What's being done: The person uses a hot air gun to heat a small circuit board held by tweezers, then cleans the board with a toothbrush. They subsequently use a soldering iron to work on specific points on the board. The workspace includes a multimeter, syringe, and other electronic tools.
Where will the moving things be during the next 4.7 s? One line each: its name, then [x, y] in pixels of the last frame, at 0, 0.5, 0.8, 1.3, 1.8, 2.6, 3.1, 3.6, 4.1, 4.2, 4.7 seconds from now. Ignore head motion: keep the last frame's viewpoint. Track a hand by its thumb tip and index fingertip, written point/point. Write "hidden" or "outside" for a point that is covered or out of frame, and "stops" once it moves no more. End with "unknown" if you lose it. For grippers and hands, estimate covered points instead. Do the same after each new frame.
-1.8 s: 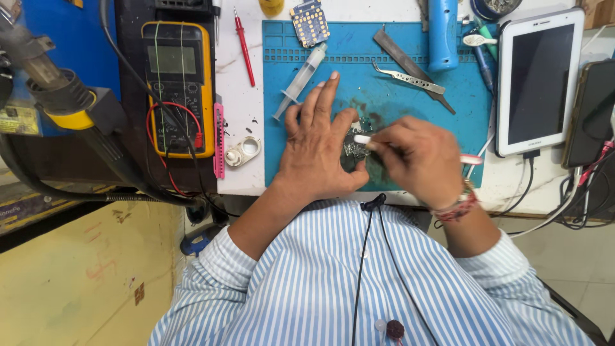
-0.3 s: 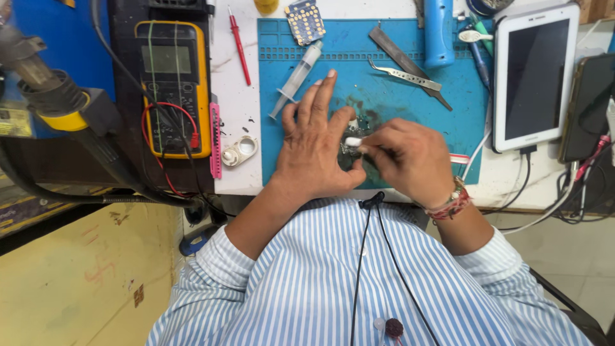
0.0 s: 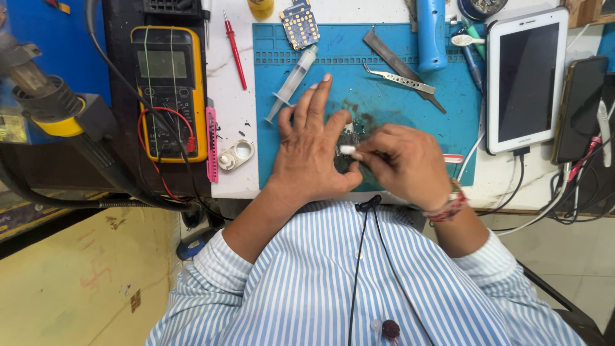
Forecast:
red and white toothbrush: [402, 155] [403, 152] [429, 155] [421, 152] [416, 152] [402, 153] [436, 160] [431, 161] [415, 159] [416, 159] [418, 152]
left hand: [352, 169]/[344, 116] [351, 166]/[343, 115] [352, 166]/[344, 114] [348, 167]/[343, 116] [350, 168]/[343, 116] [348, 168]/[341, 116] [358, 158]/[331, 122] [356, 165]/[347, 119] [352, 166]/[349, 127] stops
right hand: [360, 159]/[364, 152] [358, 150]/[364, 146] [388, 144]/[396, 140] [381, 146]/[388, 140] [368, 155]/[379, 148] [353, 151]/[365, 148] [398, 141]/[408, 140] [391, 147]/[395, 139] [377, 150]/[374, 145] [379, 146]/[376, 140] [383, 137]/[381, 130]

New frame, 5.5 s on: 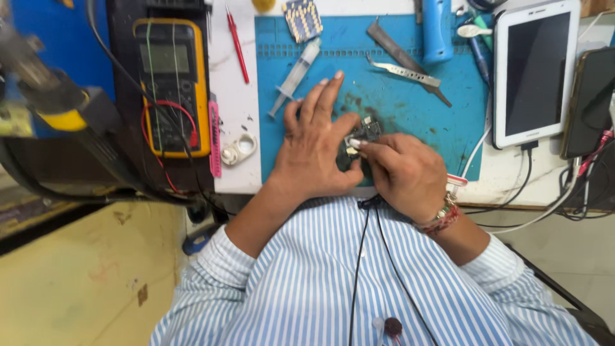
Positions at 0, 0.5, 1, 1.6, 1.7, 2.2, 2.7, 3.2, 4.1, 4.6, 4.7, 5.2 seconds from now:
small dark green circuit board: [361, 136] [361, 137] [361, 147] [364, 143] [362, 141] [364, 140] [362, 143] [361, 144] [357, 146] stops
red and white toothbrush: [408, 162] [413, 159] [418, 158] [417, 160] [415, 155] [411, 164] [409, 165] [412, 163] [414, 162] [418, 160] [428, 149] [419, 153]
right hand: [371, 156]/[365, 149] [377, 151]/[371, 143] [377, 142]/[378, 136] [382, 155]/[373, 144] [381, 149]/[374, 142] [374, 161]/[367, 153] [374, 165]/[367, 156] [378, 162]/[369, 153] [377, 159]/[370, 151] [378, 155]/[374, 147] [391, 136]/[390, 131] [383, 148]/[379, 138]

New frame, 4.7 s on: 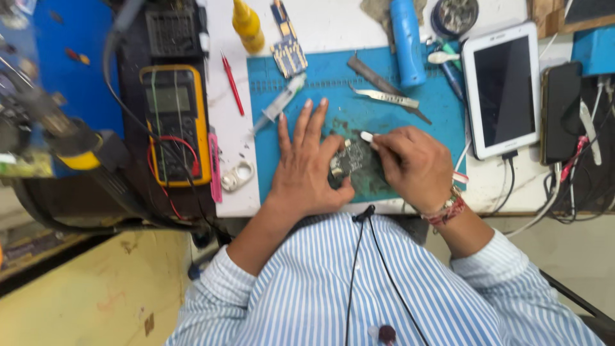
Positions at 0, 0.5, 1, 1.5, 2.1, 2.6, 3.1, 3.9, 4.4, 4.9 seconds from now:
red and white toothbrush: [414, 158] [406, 161] [399, 169] [399, 169] [401, 164] [401, 170] [403, 167] [412, 160] stops
right hand: [379, 146]/[378, 141] [372, 158]/[367, 149] [371, 175]/[360, 163] [367, 170]/[357, 163] [365, 163]/[361, 154] [367, 169]/[360, 162] [372, 169]/[361, 160] [381, 156]/[373, 147] [379, 152]/[375, 146] [375, 153]/[372, 147]

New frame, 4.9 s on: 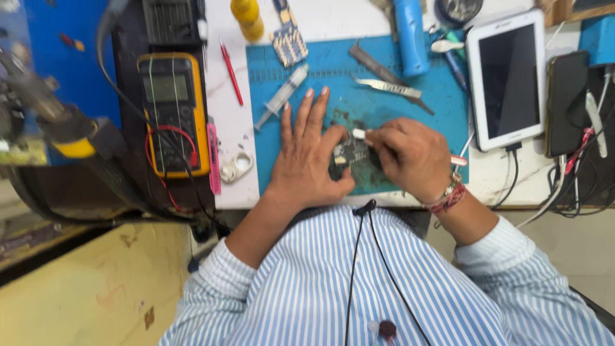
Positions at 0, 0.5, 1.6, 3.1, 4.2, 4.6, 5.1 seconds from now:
red and white toothbrush: [410, 148] [409, 152] [412, 155] [415, 125] [406, 147] [406, 137] [417, 125]
right hand: [372, 143]/[370, 136] [375, 150]/[369, 144] [376, 147]/[372, 140] [375, 135]/[372, 130] [370, 159]/[365, 153] [362, 145]/[360, 142] [375, 139]/[372, 134]

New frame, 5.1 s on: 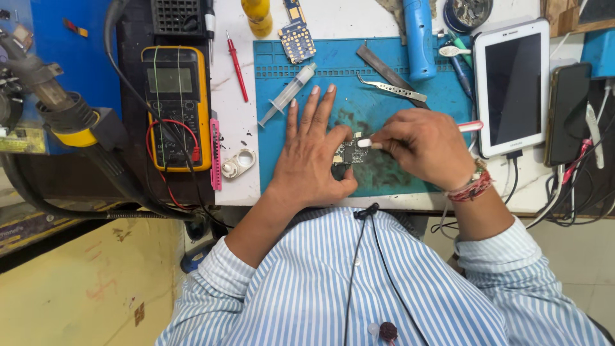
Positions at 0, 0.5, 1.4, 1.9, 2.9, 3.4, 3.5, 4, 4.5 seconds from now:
red and white toothbrush: [421, 135] [407, 140] [412, 141] [401, 146] [403, 161] [466, 115] stops
curved metal tweezers: [393, 89] [393, 89] [393, 89] [393, 89] [393, 89] [393, 89] [381, 88] [387, 174] [416, 163]
left hand: [347, 173]/[346, 139] [347, 174]/[345, 139] [346, 175]/[343, 140] [348, 175]/[342, 142] [347, 175]/[341, 140] [348, 173]/[344, 138] [348, 172]/[344, 139] [354, 162]/[361, 140] [350, 155]/[347, 140]
right hand: [379, 146]/[376, 141] [370, 153]/[366, 148] [371, 149]/[367, 145] [362, 157]/[361, 151] [366, 154]/[364, 148] [403, 106]/[402, 95] [387, 101]/[385, 86] [375, 171]/[362, 164] [398, 147]/[401, 140]

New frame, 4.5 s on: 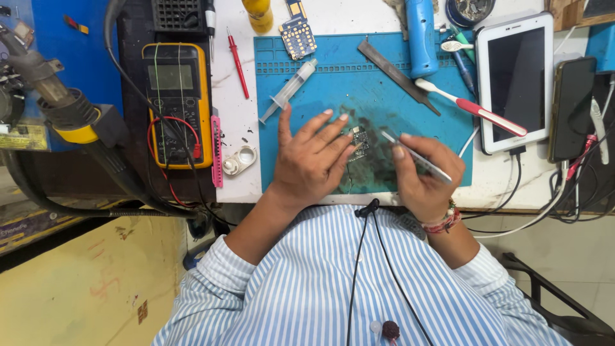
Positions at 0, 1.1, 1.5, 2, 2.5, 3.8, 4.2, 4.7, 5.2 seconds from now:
curved metal tweezers: [418, 159] [387, 165] [387, 165] [384, 169] stops
left hand: [351, 151]/[349, 135] [355, 167]/[345, 135] stops
right hand: [400, 143]/[403, 136] [375, 159]/[375, 150] [375, 159]/[375, 150] [372, 163]/[373, 155] stops

